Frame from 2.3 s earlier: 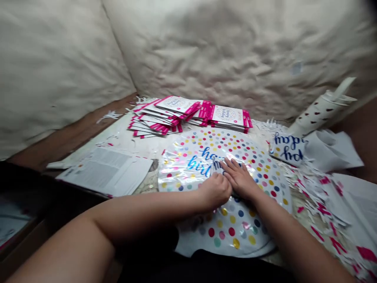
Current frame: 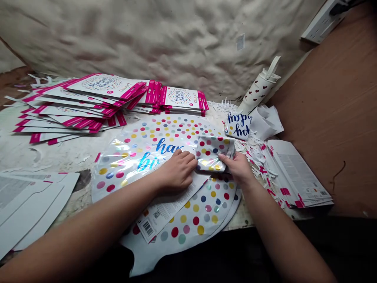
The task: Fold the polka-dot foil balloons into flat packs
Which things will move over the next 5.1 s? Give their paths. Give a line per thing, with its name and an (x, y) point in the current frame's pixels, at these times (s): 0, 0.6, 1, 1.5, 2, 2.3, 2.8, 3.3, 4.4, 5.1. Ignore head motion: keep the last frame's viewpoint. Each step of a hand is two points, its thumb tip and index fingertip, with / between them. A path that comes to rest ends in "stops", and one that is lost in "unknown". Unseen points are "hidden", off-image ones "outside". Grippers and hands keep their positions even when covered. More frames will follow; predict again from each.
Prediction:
polka-dot foil birthday balloon: (214, 153) (215, 164) (209, 165) (203, 148) (199, 152) (200, 142) hidden hidden hidden hidden
pink and white card sleeve: (170, 204) (174, 210) (172, 204) (188, 174) (201, 168) (203, 163) (210, 145) hidden (204, 210) (205, 215)
left hand: (190, 175)/(193, 170) (198, 183)/(196, 181) (195, 175)/(194, 177) (189, 161)/(194, 157) (184, 176)/(179, 140) (183, 168)/(169, 131) (197, 139)/(183, 123) (194, 129)/(193, 154) (191, 181)/(186, 196) (197, 187)/(193, 201)
right hand: (219, 155)/(220, 153) (218, 166)/(214, 162) (204, 154)/(207, 152) (208, 168)/(208, 154) (202, 180)/(209, 149) (212, 170)/(219, 148) (217, 143)/(228, 123) (221, 156)/(210, 161) (203, 177)/(196, 177) (200, 181)/(197, 186)

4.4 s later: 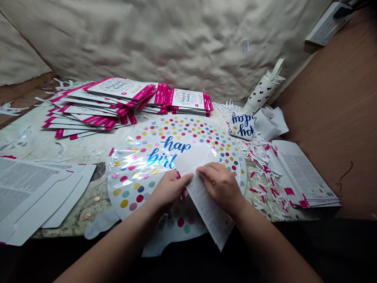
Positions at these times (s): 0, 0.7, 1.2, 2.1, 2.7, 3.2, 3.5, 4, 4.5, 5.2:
pink and white card sleeve: (207, 195) (210, 199) (205, 165) (196, 171) (200, 170) (199, 160) (199, 160) (195, 160) (194, 151) (171, 93)
left hand: (195, 174)/(191, 187) (201, 179)/(197, 193) (197, 179)/(195, 175) (186, 203)/(184, 206) (188, 195)/(180, 196) (189, 180)/(178, 187) (182, 175)/(180, 168) (188, 176)/(183, 179) (184, 173)/(185, 182) (126, 106)/(135, 88)
right hand: (206, 171)/(200, 171) (204, 175)/(201, 179) (210, 188)/(206, 162) (207, 207)/(205, 207) (212, 199)/(213, 204) (203, 183)/(203, 181) (206, 189)/(196, 178) (201, 193)/(192, 182) (200, 173)/(197, 177) (222, 156)/(231, 136)

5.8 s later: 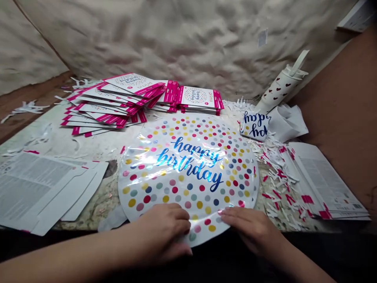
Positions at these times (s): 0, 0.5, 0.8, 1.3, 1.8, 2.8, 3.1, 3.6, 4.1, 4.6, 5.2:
polka-dot foil birthday balloon: (188, 171) (192, 177) (194, 159) (190, 172) (200, 140) (190, 142) (190, 142) (185, 142) (192, 149) (168, 141) (197, 157)
left hand: (190, 245)/(191, 237) (179, 203)/(188, 200) (137, 191)/(147, 158) (139, 194)/(158, 184) (157, 147)/(157, 140) (196, 173)/(190, 152) (200, 178)/(197, 158) (203, 181)/(198, 158) (163, 189)/(168, 188) (135, 163)/(136, 167) (150, 160)/(151, 151)
right hand: (235, 228)/(220, 220) (225, 207)/(213, 202) (235, 205)/(220, 200) (251, 191)/(239, 179) (242, 145)/(247, 154) (227, 176)/(233, 160) (219, 169)/(230, 154) (243, 135)/(246, 124) (167, 163)/(156, 151) (156, 158)/(152, 157) (221, 183)/(211, 179)

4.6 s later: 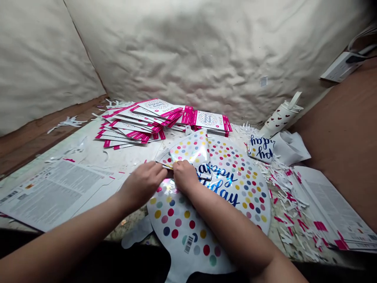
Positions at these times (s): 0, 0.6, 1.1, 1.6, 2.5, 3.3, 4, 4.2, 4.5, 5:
polka-dot foil birthday balloon: (190, 157) (220, 172) (213, 198) (212, 199) (206, 181) (217, 205) (216, 183) (214, 184) (214, 183) (221, 176)
left hand: (161, 175)/(161, 179) (174, 173)/(172, 166) (199, 160)/(201, 151) (212, 166)/(219, 164) (216, 218)/(211, 193) (204, 211)/(214, 195) (209, 183)/(205, 192) (207, 181)/(203, 192) (210, 199)/(211, 197) (214, 181)/(221, 174)
right hand: (175, 172)/(172, 171) (242, 197)/(235, 192) (238, 212)/(227, 206) (238, 206)/(228, 203) (236, 178)/(236, 178) (241, 212)/(255, 187) (232, 176)/(231, 174) (216, 184)/(209, 175) (213, 183)/(207, 170) (239, 169)/(226, 174)

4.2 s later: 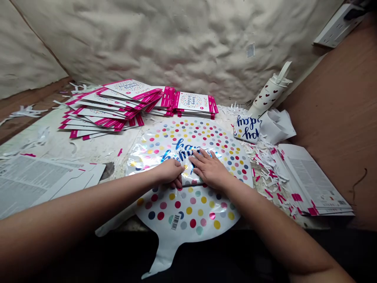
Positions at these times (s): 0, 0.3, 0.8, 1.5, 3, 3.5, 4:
polka-dot foil birthday balloon: (196, 169) (197, 168) (201, 161) (248, 128) (251, 130) stops
polka-dot foil birthday balloon: (190, 181) (190, 181) (190, 181) (179, 166) (191, 170) (186, 173) (191, 144)
left hand: (187, 167)/(182, 178) (189, 185)/(191, 182) (189, 167)/(198, 159) (214, 231)/(224, 198) (138, 212)/(150, 185) (131, 200)/(153, 183) unknown
right hand: (195, 170)/(189, 161) (193, 168)/(188, 156) (217, 152)/(206, 158) (258, 127)/(269, 120) (225, 211)/(218, 212) (244, 201)/(230, 189) (239, 151)/(237, 157)

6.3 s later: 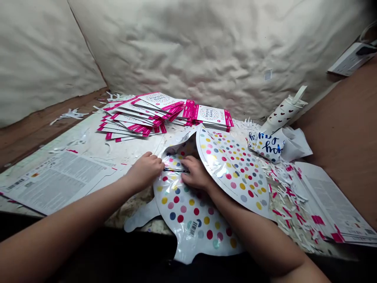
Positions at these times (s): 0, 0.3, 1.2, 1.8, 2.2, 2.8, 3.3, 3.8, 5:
polka-dot foil birthday balloon: (221, 165) (221, 160) (212, 178) (208, 193) (207, 192) (205, 173) (200, 171) (218, 195) (210, 177)
left hand: (159, 167)/(164, 168) (183, 192)/(183, 173) unknown
right hand: (184, 174)/(178, 166) (205, 152)/(199, 151) (242, 193)/(233, 183) (230, 199)/(219, 194) (235, 201)/(226, 198) (227, 166)/(230, 176) (225, 188)/(218, 183) (236, 199)/(242, 178) (204, 174)/(205, 160)

